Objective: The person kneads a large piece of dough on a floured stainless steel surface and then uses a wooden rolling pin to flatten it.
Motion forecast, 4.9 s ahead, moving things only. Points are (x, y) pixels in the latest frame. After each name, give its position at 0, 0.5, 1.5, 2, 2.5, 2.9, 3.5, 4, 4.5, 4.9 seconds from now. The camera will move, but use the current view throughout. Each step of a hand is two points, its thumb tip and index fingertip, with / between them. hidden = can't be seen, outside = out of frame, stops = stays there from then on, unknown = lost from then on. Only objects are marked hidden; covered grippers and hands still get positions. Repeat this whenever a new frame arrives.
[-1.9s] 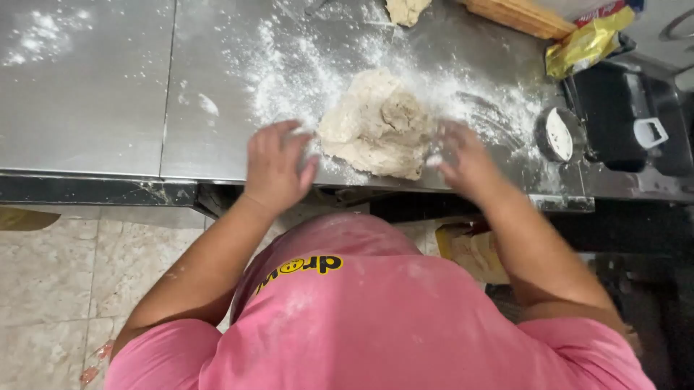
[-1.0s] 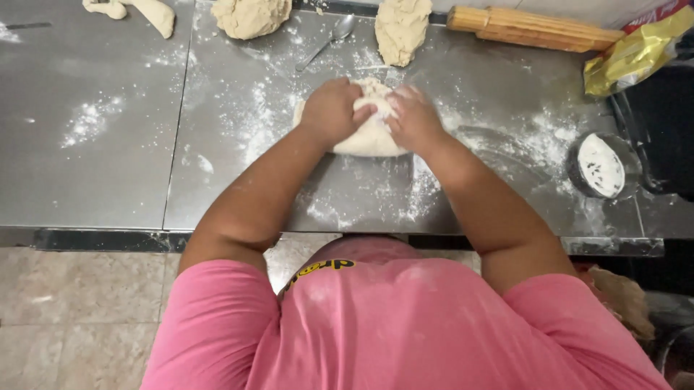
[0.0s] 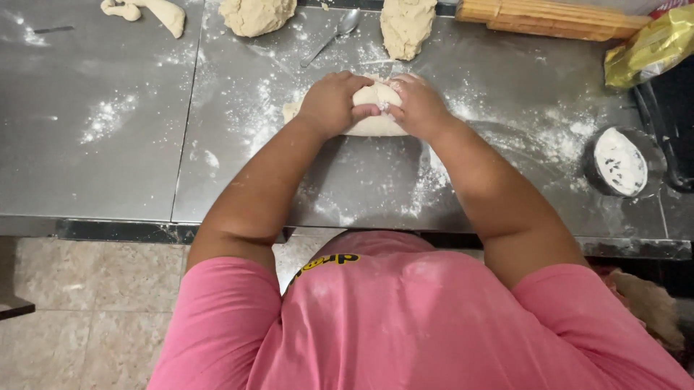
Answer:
large piece of dough: (363, 108) (377, 139) (372, 157) (367, 165) (361, 170) (363, 146) (362, 123) (365, 154) (363, 128) (365, 135)
left hand: (380, 112)/(371, 83) (376, 142)/(364, 74) (373, 191)/(377, 147) (315, 179)/(296, 145) (369, 232)/(371, 170) (374, 177)/(370, 138) (377, 158)/(377, 94) (363, 209)/(345, 186) (377, 160)/(374, 100) (363, 161)/(360, 119)
right hand: (384, 108)/(387, 85) (406, 137)/(413, 92) (402, 192)/(404, 158) (434, 174)/(436, 156) (385, 229)/(377, 177) (389, 180)/(389, 142) (374, 150)/(379, 94) (383, 206)/(388, 177) (370, 166)/(381, 101) (375, 163)/(382, 121)

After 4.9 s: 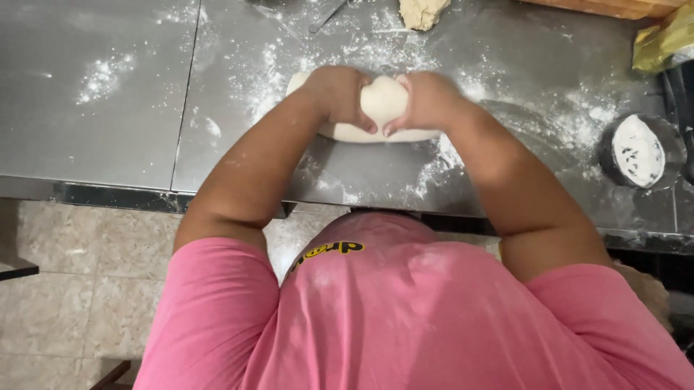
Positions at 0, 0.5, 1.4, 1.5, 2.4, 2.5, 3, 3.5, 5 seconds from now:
large piece of dough: (377, 108) (387, 102) (405, 70) (403, 82) (379, 112) (376, 110) (379, 116) (377, 117) (380, 125)
left hand: (374, 136)/(372, 92) (344, 87)/(310, 27) (357, 123)/(362, 66) (357, 122)/(362, 113) (407, 154)/(393, 103) (406, 161)/(391, 109) (398, 159)/(383, 101) (383, 149)/(366, 114) (422, 125)/(411, 85)
right hand: (386, 140)/(395, 96) (417, 135)/(471, 62) (445, 98)/(451, 38) (439, 94)/(443, 73) (426, 89)/(429, 76) (422, 95)/(425, 57) (431, 100)/(417, 89) (392, 124)/(412, 82) (393, 188)/(400, 146)

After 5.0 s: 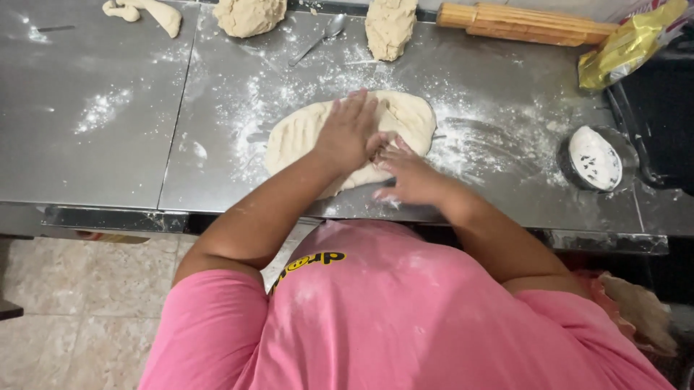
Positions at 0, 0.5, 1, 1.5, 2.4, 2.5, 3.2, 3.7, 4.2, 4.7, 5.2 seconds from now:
large piece of dough: (351, 141) (350, 142) (353, 139) (357, 147) (296, 136) (285, 140) (146, 154) (164, 157) (163, 161) (261, 95) (381, 149)
left hand: (389, 138)/(377, 104) (388, 159)/(381, 120) (373, 190)/(363, 138) (316, 173)/(318, 170) (388, 88)/(380, 53) (403, 82)/(398, 46) (146, 141)/(123, 120) (166, 165)/(122, 115) (161, 161)/(130, 126) (282, 89)/(271, 38) (445, 169)/(461, 140)
right hand: (368, 199)/(373, 161) (382, 200)/(391, 143) (436, 122)/(441, 92) (404, 128)/(414, 107) (594, 121)/(604, 119) (629, 148)/(625, 147) (589, 142)/(589, 140) (455, 55)/(451, 64) (354, 91)/(335, 77) (501, 163)/(507, 164) (483, 167)/(524, 151)

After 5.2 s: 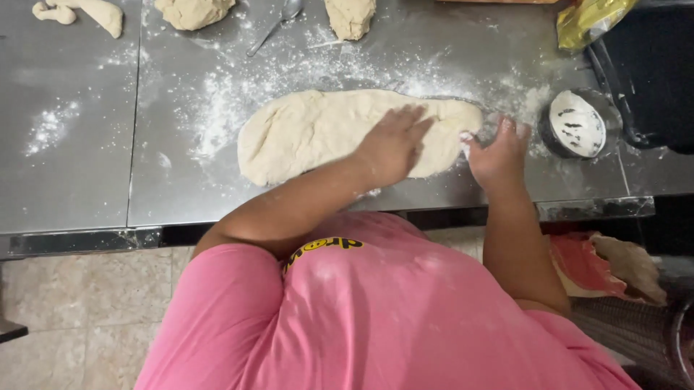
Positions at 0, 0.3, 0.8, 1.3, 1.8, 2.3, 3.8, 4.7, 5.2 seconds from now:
wooden rolling pin: (504, 1) (504, 1) (504, 1) (504, 1) (504, 1) outside (226, 83) (306, 183) (404, 136)
left hand: (419, 153)/(433, 121) (306, 138)/(306, 103) (319, 154)/(318, 108) (311, 158)/(309, 119) (357, 168)/(360, 125) (352, 165)/(345, 113) (241, 91)/(201, 36) (219, 206)/(216, 169) (349, 174)/(319, 113)
right hand: (460, 145)/(501, 124) (397, 190)/(405, 131) (388, 152)/(378, 100) (361, 196)/(347, 141) (483, 15)/outside outside (365, 54)/(387, 32) (389, 196)/(407, 158) (456, 168)/(481, 133)

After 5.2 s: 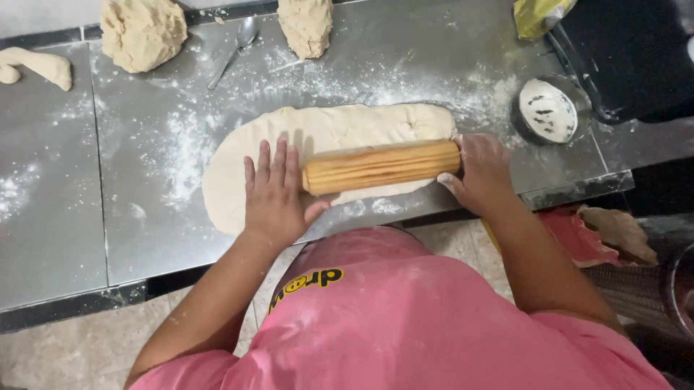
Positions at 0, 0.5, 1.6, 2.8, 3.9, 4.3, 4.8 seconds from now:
wooden rolling pin: (381, 167) (370, 72) (403, 183) (298, 196) (265, 140) (246, 95) (357, 70)
left hand: (332, 203)/(292, 146) (273, 15)/(256, 12) (357, 212)/(322, 151) (247, 221)/(203, 167) (206, 161)/(161, 122) (191, 84)/(176, 79) (319, 217)/(314, 166)
right hand: (438, 177)/(458, 138) outside (452, 189)/(467, 139) (365, 179)/(367, 138) (327, 142)/(333, 87) (296, 109)/(289, 64) (402, 106)/(415, 60)

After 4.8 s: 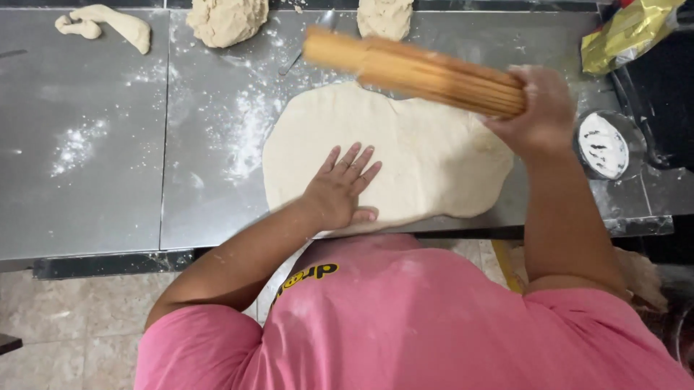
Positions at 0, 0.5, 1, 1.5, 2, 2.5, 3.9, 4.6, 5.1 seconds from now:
large piece of dough: (385, 157) (385, 157) (384, 152) (391, 163) (394, 148) (415, 159) (422, 164) (395, 156) (400, 153)
wooden rolling pin: (439, 78) (543, 103) stops
left hand: (377, 214)/(378, 164) (291, 171)/(261, 142) (273, 117)/(254, 105) (320, 142)/(307, 123) (312, 77)/(314, 94) (436, 123)/(421, 92) (486, 128)/(497, 124) (384, 102)/(390, 90) (390, 110)/(386, 103)
right hand: (481, 119)/(504, 77) (540, 157)/(577, 149) (423, 181)/(429, 159) (286, 219)/(284, 211) (329, 192)/(314, 180) (440, 222)/(472, 190) (476, 181)/(469, 172) (397, 229)/(397, 191) (366, 206)/(374, 175)

